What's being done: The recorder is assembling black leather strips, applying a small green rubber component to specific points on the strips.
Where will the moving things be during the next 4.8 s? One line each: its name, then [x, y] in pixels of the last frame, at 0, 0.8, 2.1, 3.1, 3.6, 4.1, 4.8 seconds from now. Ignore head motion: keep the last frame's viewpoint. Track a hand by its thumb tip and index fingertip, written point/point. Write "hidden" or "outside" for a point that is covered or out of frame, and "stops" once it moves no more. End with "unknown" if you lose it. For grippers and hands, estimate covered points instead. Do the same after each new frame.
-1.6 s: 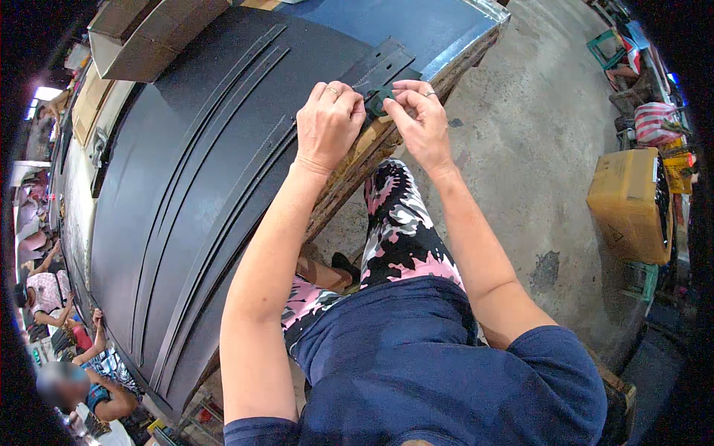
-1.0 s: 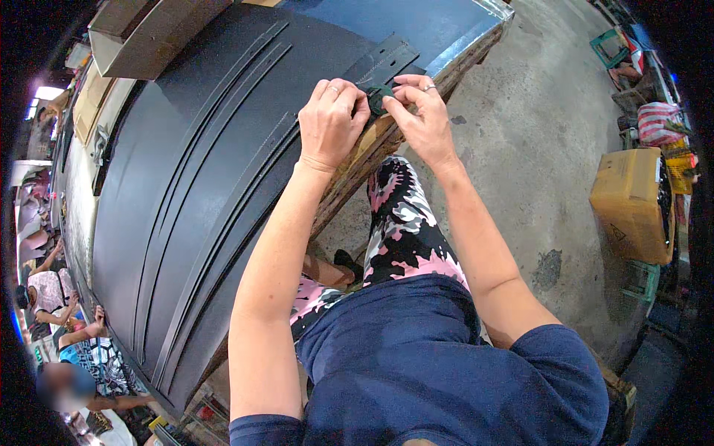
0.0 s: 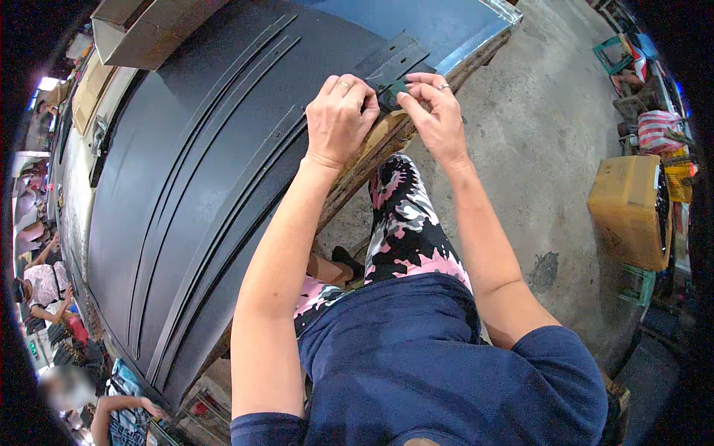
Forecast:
left hand: [371, 98]/[369, 95] [361, 98]/[360, 92] [357, 96]/[364, 76] stops

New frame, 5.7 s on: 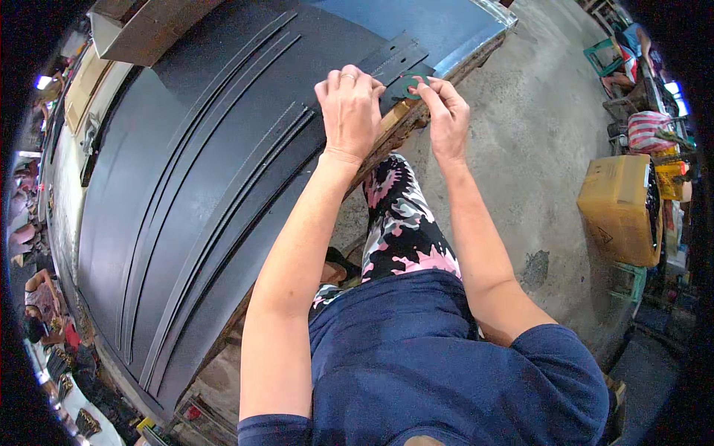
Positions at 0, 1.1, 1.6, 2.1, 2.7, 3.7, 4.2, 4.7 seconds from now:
small green coil: [409, 87] [393, 81] [301, 59] [327, 55] [442, 96] [435, 103] stops
green lighter: hidden outside outside outside [486, 116] [454, 124] stops
left hand: [379, 90]/[376, 89] [379, 79]/[389, 80] [291, 63]/[296, 61] [318, 61]/[320, 53] [429, 96]/[429, 86] [427, 100]/[426, 93] stops
right hand: [423, 85]/[416, 92] [405, 85]/[392, 87] outside outside [475, 121]/[469, 112] [465, 102]/[440, 129] stops

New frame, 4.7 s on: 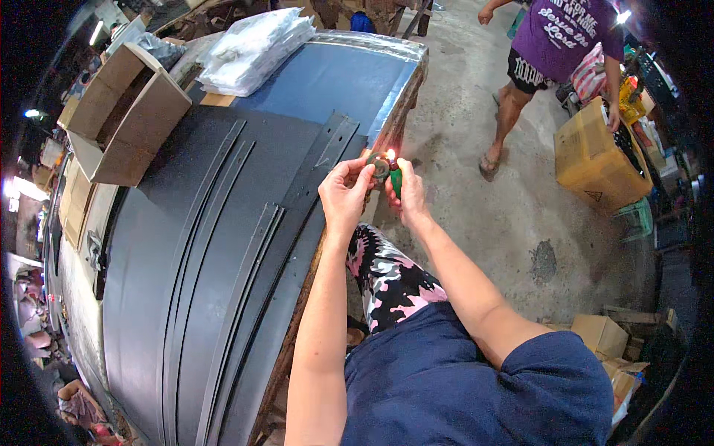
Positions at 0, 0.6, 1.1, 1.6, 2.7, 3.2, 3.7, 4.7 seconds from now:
small green coil: [377, 168] [379, 166] [367, 160] [365, 158] [389, 144] [388, 138] [354, 165] [342, 174]
green lighter: [396, 180] [408, 175] [351, 82] [330, 79] stops
right hand: [403, 156]/[391, 186] [419, 149]/[400, 182] [349, 76]/[356, 76] [380, 104]/[382, 101] [392, 154]/[396, 155] [401, 143]/[399, 146] [364, 165]/[366, 169] [348, 171]/[355, 175]

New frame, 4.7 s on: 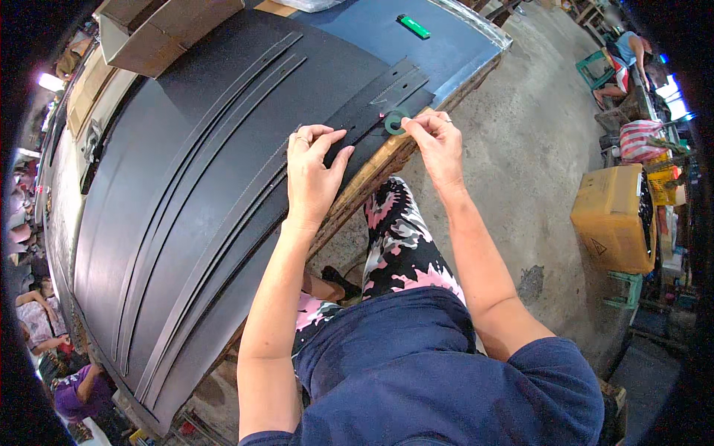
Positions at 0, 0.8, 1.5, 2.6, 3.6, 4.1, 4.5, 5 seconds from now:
small green coil: [395, 123] [399, 120] [398, 120] [443, 109] [430, 132] [413, 136] stops
long black leather strip: [239, 241] [239, 241] [239, 241] [241, 253] [265, 237] stops
left hand: [348, 150]/[342, 134] [349, 150]/[342, 133] [349, 151]/[343, 134] [366, 155]/[365, 145] [392, 129]/[389, 128] [390, 127]/[382, 128] stops
right hand: [404, 122]/[408, 128] [406, 120]/[411, 127] [407, 123]/[409, 128] [457, 115]/[451, 117] [440, 133]/[438, 135] [420, 136]/[420, 142] stops

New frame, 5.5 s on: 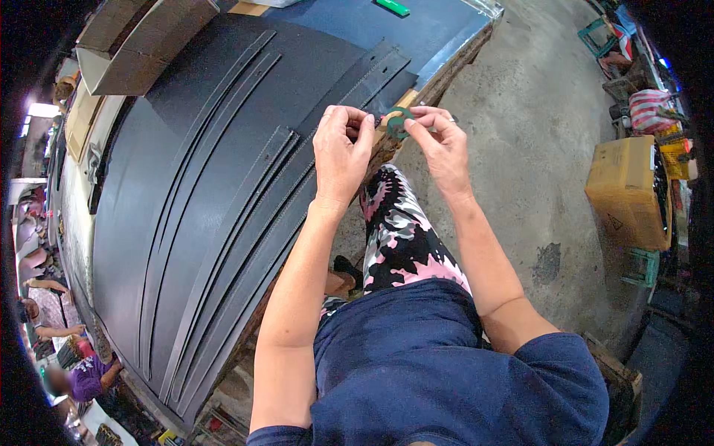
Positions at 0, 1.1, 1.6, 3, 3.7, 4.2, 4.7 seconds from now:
small green coil: [399, 123] [385, 119] stops
long black leather strip: [251, 249] [240, 246] [235, 245] hidden hidden [242, 261] hidden
left hand: [370, 118]/[364, 121] [365, 149]/[348, 152] [342, 108]/[344, 95] unknown
right hand: [408, 123]/[410, 127] [394, 119]/[399, 124] [393, 119]/[397, 124] [391, 113]/[392, 119] stops

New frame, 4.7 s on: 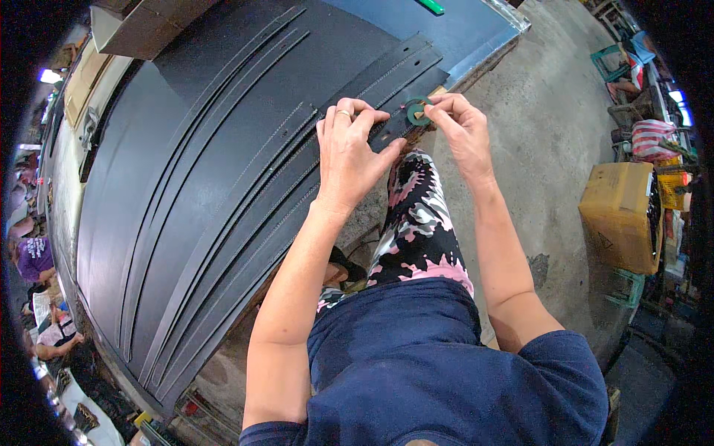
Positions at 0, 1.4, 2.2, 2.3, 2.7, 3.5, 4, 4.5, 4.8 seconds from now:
small green coil: [418, 111] [447, 118] [430, 125] [433, 125] [431, 125] [436, 122] [473, 118] [454, 51] hidden
long black leather strip: hidden [255, 244] [256, 245] [256, 245] [256, 245] [261, 239] [245, 291] [233, 282] [225, 265]
right hand: [429, 107]/[430, 114] [458, 116]/[454, 121] [441, 124]/[442, 130] [443, 124]/[444, 128] [441, 125]/[442, 130] [446, 122]/[446, 125] [483, 121]/[459, 110] [461, 59]/[437, 45] [504, 36]/[479, 27]

